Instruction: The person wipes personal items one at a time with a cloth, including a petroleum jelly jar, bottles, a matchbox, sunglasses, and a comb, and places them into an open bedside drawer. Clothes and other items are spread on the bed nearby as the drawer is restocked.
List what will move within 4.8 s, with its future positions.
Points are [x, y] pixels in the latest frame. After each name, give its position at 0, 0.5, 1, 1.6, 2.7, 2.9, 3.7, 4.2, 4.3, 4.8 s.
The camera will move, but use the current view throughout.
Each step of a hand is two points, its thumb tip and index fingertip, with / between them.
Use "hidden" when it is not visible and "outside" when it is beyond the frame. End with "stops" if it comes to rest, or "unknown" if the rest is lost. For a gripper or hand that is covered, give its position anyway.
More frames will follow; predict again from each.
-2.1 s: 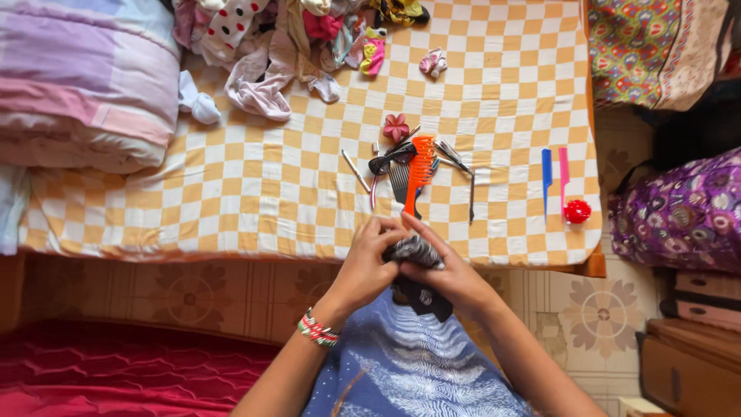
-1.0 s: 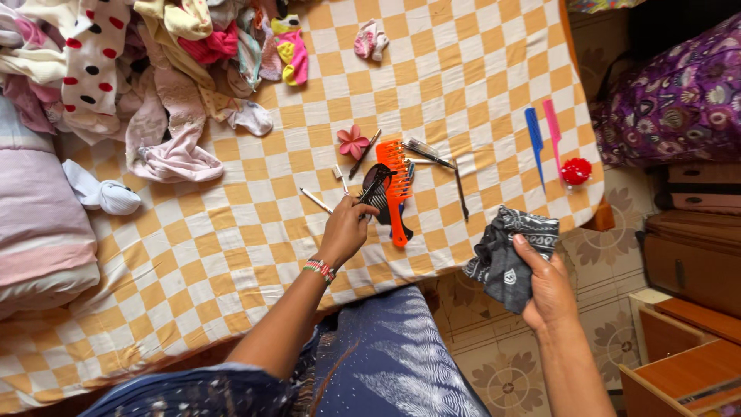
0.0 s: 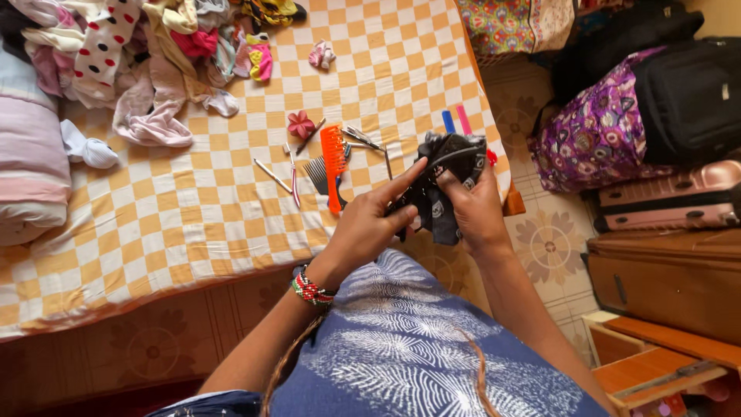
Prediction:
black patterned bandana cloth: [449, 180] [457, 200] [446, 208] [468, 200] [419, 207] [374, 232] [380, 221] [376, 212] [377, 211] [372, 223]
black sunglasses: [419, 195] [411, 216] [397, 213] [402, 215] [385, 235] [397, 230] [392, 237] [386, 234] [383, 236] [376, 234]
left hand: [409, 216]/[417, 165] [393, 205]/[409, 203] [390, 192]/[403, 178] [360, 175]/[356, 158] [352, 143]/[355, 197] [375, 151]/[373, 202] [365, 145]/[360, 197] [359, 134]/[353, 186] [351, 132]/[348, 184] [339, 129]/[344, 181]
right hand: [438, 172]/[447, 148] [448, 173]/[438, 166] [446, 187]/[424, 181] [460, 195]/[449, 176] [413, 218]/[415, 194] [385, 227]/[376, 208] [391, 220]/[386, 207] [391, 223]/[375, 217] [390, 232]/[376, 226] [392, 234]/[378, 233]

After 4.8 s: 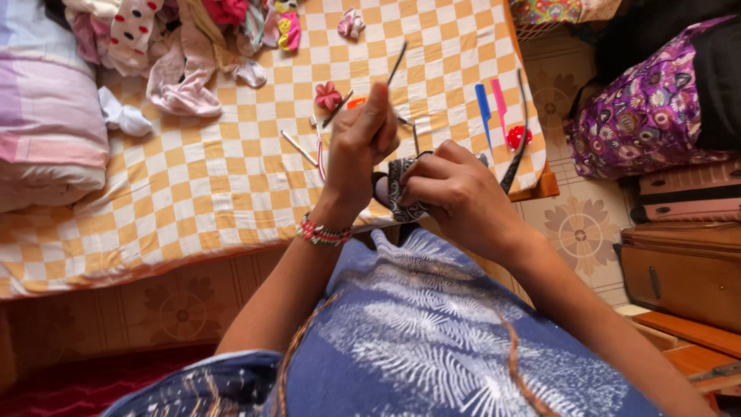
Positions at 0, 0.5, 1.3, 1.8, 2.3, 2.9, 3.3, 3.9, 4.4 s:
black patterned bandana cloth: [403, 188] [419, 176] [440, 173] [445, 186] [430, 178] [427, 174] [428, 170] [508, 155] [505, 157]
black sunglasses: [408, 197] [401, 199] [409, 187] [410, 143] [413, 155] [412, 146] [412, 150] [397, 155] [409, 160]
left hand: [374, 85]/[376, 142] [404, 101]/[400, 151] [408, 76]/[412, 125] [414, 149]/[414, 112] [418, 171]/[414, 149] [410, 171]/[416, 131] [411, 178]/[415, 137] [396, 177]/[391, 145] [406, 177]/[411, 144]
right hand: [422, 201]/[409, 198] [425, 212]/[416, 212] [423, 199]/[411, 184] [439, 182]/[442, 156] [425, 177]/[422, 159] [429, 167]/[428, 162] [419, 165]/[420, 155] [421, 177]/[423, 175] [433, 193]/[418, 183]

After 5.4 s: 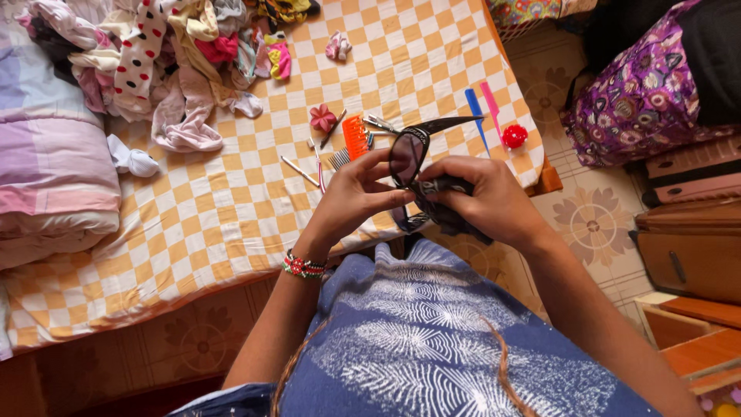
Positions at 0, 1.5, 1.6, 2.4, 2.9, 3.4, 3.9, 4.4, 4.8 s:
black patterned bandana cloth: [449, 206] [408, 142] [421, 164] [464, 169] [460, 182] [481, 171] [495, 136] [422, 201] [424, 202]
black sunglasses: [411, 180] [409, 196] [392, 138] [417, 171] [433, 208] [433, 206] [431, 221] [384, 176] [352, 177]
left hand: [407, 197]/[406, 157] [374, 145]/[420, 142] [353, 139]/[400, 128] [417, 169]/[423, 168] [446, 226]/[442, 200] [443, 226]/[433, 217] [435, 246]/[424, 235] [348, 131]/[371, 130] [309, 121]/[324, 116]
right hand: [437, 193]/[429, 179] [424, 180]/[392, 154] [407, 202]/[372, 177] [486, 143]/[473, 113] [469, 159]/[449, 162] [499, 134]/[477, 139] [510, 109]/[498, 109] [412, 213]/[414, 167] [426, 225]/[412, 183]

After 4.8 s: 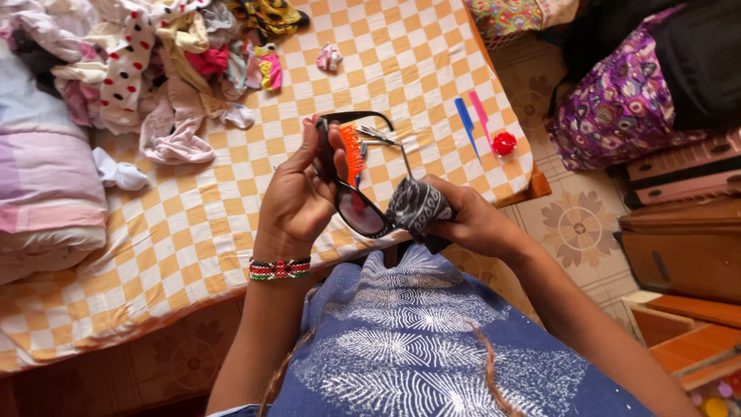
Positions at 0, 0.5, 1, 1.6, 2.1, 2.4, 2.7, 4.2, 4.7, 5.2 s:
black patterned bandana cloth: [417, 208] [470, 144] [515, 234] outside outside outside outside outside outside [685, 362]
black sunglasses: [345, 185] [274, 202] [407, 246] outside outside outside outside outside outside [735, 356]
left hand: [302, 132]/[317, 126] [239, 133]/[264, 141] [384, 195]/[411, 179] [610, 386]/[600, 379] outside outside outside [740, 415]/[732, 404] [704, 380]/[698, 377] [670, 376]/[665, 375]
right hand: [419, 231]/[405, 190] [461, 166]/[460, 143] [512, 240]/[494, 214] outside outside outside outside outside outside [679, 366]/[688, 360]

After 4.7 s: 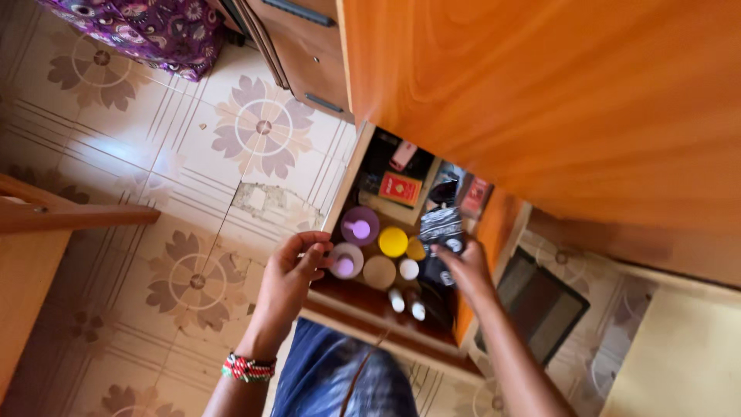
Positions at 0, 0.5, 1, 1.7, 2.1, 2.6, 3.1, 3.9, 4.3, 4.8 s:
black patterned bandana cloth: [440, 241] [390, 188] [395, 242] [361, 257] [383, 251] [349, 254] [317, 255] [262, 339] outside outside
black sunglasses: [442, 195] [388, 154] [373, 174] [348, 240] [368, 245] [444, 225] [449, 177] [438, 173] [438, 173] hidden
left hand: [318, 246]/[327, 239] [298, 269]/[311, 263] [320, 252]/[329, 244] [355, 247]/[364, 247] [400, 264]/[381, 246] [360, 252]/[351, 246] [316, 254]/[314, 247] [261, 341]/[233, 307] outside outside
right hand: [433, 245]/[436, 239] [387, 198]/[391, 183] [394, 254]/[394, 232] [367, 276]/[377, 240] [372, 300]/[387, 250] [441, 234]/[439, 233] [432, 176]/[468, 169] [311, 296]/[303, 289] outside outside

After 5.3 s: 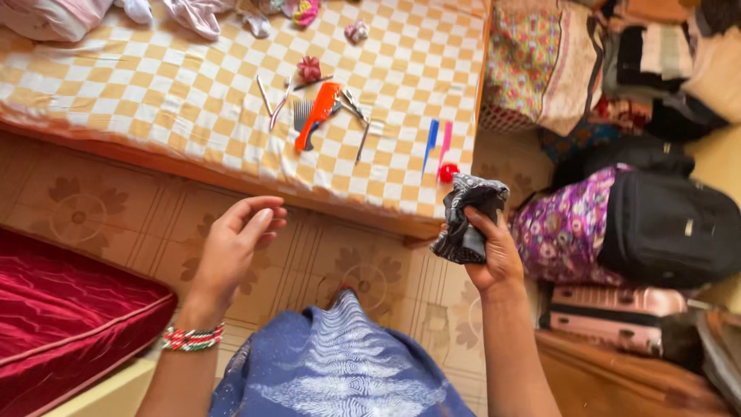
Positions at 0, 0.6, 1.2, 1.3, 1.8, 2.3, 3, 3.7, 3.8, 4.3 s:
black patterned bandana cloth: [469, 218] [435, 147] [373, 146] [379, 151] [395, 158] [418, 152] [401, 243] [391, 209] [382, 191] [351, 194]
orange wide-tooth comb: [320, 112] [320, 112] [324, 141] [325, 141] [325, 125] [467, 118] [382, 146] [406, 109] [409, 96] [451, 181]
left hand: [268, 210]/[279, 201] [229, 148]/[236, 147] [307, 184]/[300, 175] [311, 186]/[299, 178] [313, 161]/[309, 167] [404, 178]/[404, 167] [374, 125]/[380, 133] [373, 177]/[387, 192] [387, 173]/[398, 184] [363, 178]/[371, 181]
right hand: [468, 212]/[474, 190] [445, 136]/[430, 133] [376, 139]/[380, 140] [381, 145]/[383, 146] [395, 153]/[403, 152] [435, 147]/[419, 144] [398, 238]/[391, 229] [391, 197]/[391, 190] [378, 196]/[381, 185] [414, 182]/[411, 180]

